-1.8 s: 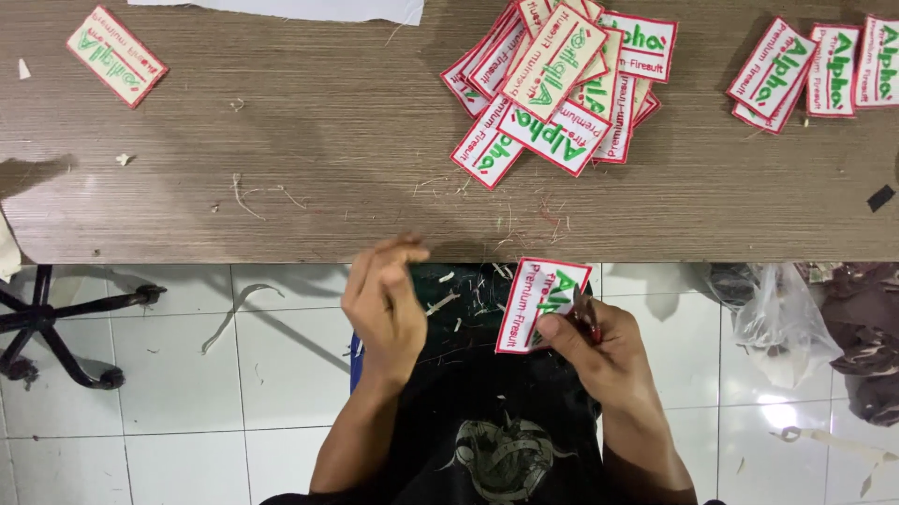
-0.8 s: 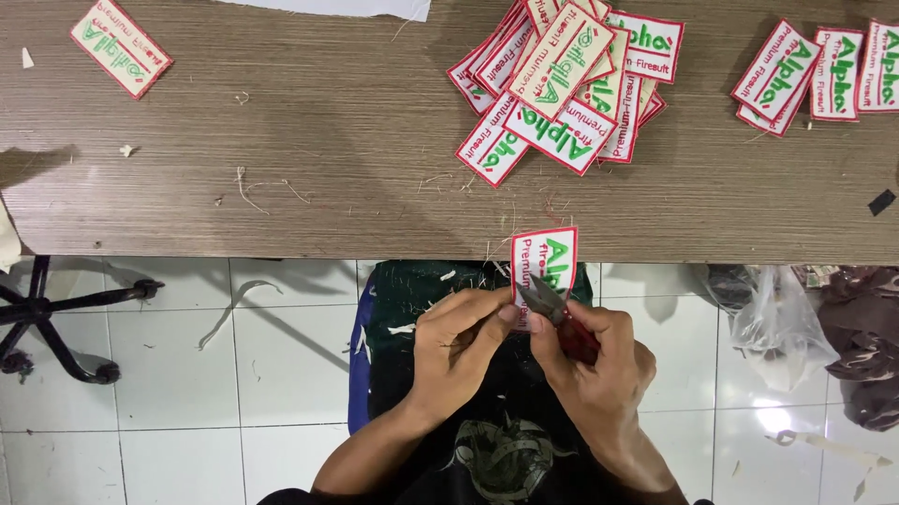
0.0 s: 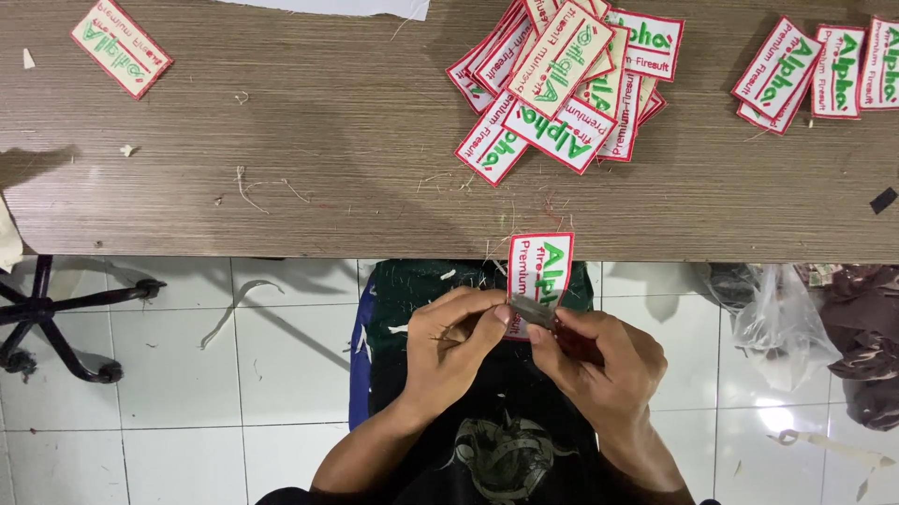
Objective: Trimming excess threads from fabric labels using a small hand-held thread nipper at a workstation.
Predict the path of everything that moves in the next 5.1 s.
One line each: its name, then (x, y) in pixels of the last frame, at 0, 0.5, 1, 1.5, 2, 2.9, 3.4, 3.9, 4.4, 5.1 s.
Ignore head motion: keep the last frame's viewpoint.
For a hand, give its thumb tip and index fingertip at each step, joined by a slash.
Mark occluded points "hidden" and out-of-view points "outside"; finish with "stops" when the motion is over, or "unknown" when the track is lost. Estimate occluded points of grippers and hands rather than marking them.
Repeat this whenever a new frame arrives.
red-bordered Alpha fabric label: (538, 285) (532, 279) (540, 288) (544, 286) (537, 288) (511, 324) (514, 328) (513, 312) (515, 324) (533, 300)
red-handled thread nipper: (553, 324) (548, 331) (597, 307) (599, 304) (590, 302) (582, 314) (557, 327) (554, 319) (565, 323) (583, 287)
left hand: (505, 309)/(515, 300) (503, 310)/(507, 299) (499, 298)/(497, 286) (413, 268)/(447, 277) (485, 309)/(488, 281) (498, 303)/(503, 297) (488, 301)/(497, 297) (488, 309)/(495, 298) (506, 306)/(497, 282) (516, 324)/(517, 310)
right hand: (537, 328)/(567, 318) (530, 334)/(561, 321) (550, 301)/(554, 315) (553, 296)/(554, 314) (544, 296)/(544, 310) (582, 319)/(571, 305) (535, 332)/(558, 322) (531, 324)/(558, 319) (535, 318)/(539, 334) (543, 281)/(549, 301)

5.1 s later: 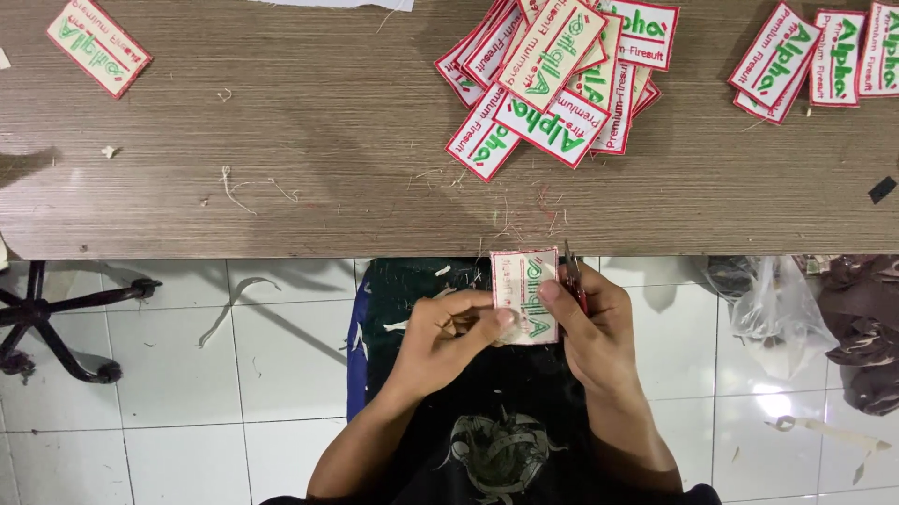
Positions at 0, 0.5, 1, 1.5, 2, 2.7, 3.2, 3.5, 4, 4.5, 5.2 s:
red-bordered Alpha fabric label: (525, 297) (509, 306) (519, 291) (528, 273) (523, 272) (500, 290) (500, 284) (503, 286) (505, 287) (515, 291) (511, 291)
red-handled thread nipper: (576, 283) (577, 328) (588, 296) (584, 290) (576, 284) (558, 292) (556, 297) (537, 306) stops
left hand: (509, 322)/(510, 308) (460, 294)/(483, 262) (437, 268)/(440, 256) (483, 292)/(483, 277) (460, 279)/(456, 269) (426, 277)/(477, 268) (483, 294)/(488, 284) (483, 294)/(490, 285) (487, 301)/(499, 295) (493, 307)/(499, 290) (487, 307)/(491, 289)
right hand: (536, 278)/(542, 299) (530, 320)/(530, 310) (546, 289)/(567, 277) (542, 281)/(549, 275) (537, 280)/(545, 300) (521, 291)/(534, 307) (553, 301)/(550, 277) (518, 308)/(540, 289) (515, 304)/(537, 280) (517, 310)/(542, 292) (519, 311)/(544, 292)

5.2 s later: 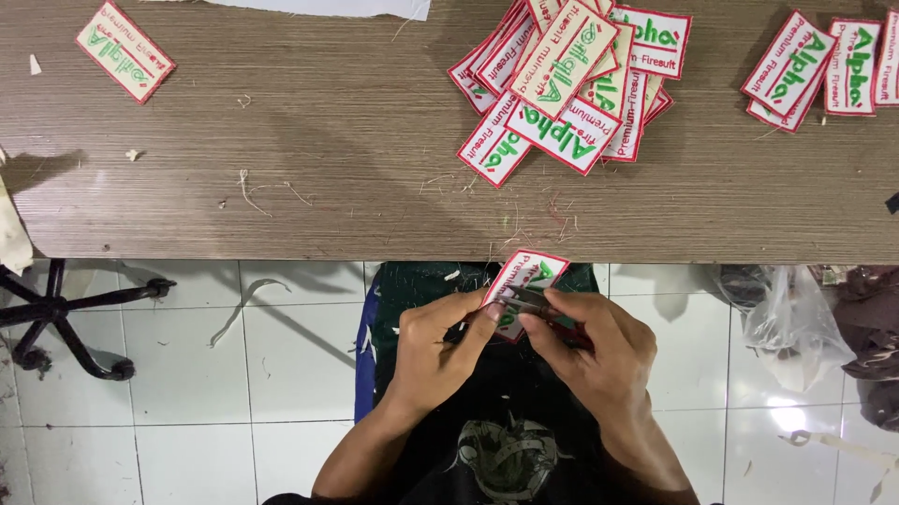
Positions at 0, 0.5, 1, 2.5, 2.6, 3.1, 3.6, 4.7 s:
red-bordered Alpha fabric label: (520, 295) (507, 297) (514, 299) (507, 292) (503, 294) (497, 309) (490, 316) (487, 310)
red-handled thread nipper: (548, 311) (531, 300) (539, 303) (574, 290) (576, 287) (565, 296) (557, 307) (531, 315)
left hand: (495, 311)/(500, 292) (494, 309)/(503, 304) (499, 306)/(510, 304) (448, 283)/(489, 265) (421, 283)/(486, 267) (423, 289)/(490, 283) (442, 283)/(500, 280) (485, 307)/(470, 260)
right hand: (527, 315)/(552, 296) (531, 307)/(537, 283) (526, 301)/(539, 278) (524, 290)/(530, 295) (528, 293)/(535, 297) (516, 306)/(525, 314) (510, 312)/(517, 322) (513, 315)/(533, 303)

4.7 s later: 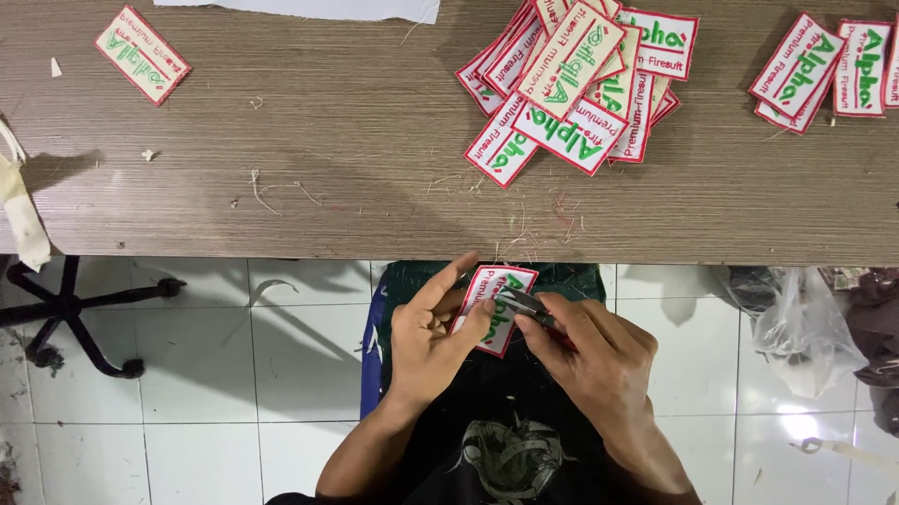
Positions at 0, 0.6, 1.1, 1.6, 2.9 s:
left hand: (492, 305)/(478, 258) (488, 308)/(474, 253) (488, 307)/(475, 251) (485, 300)/(466, 244) (486, 299)/(468, 254)

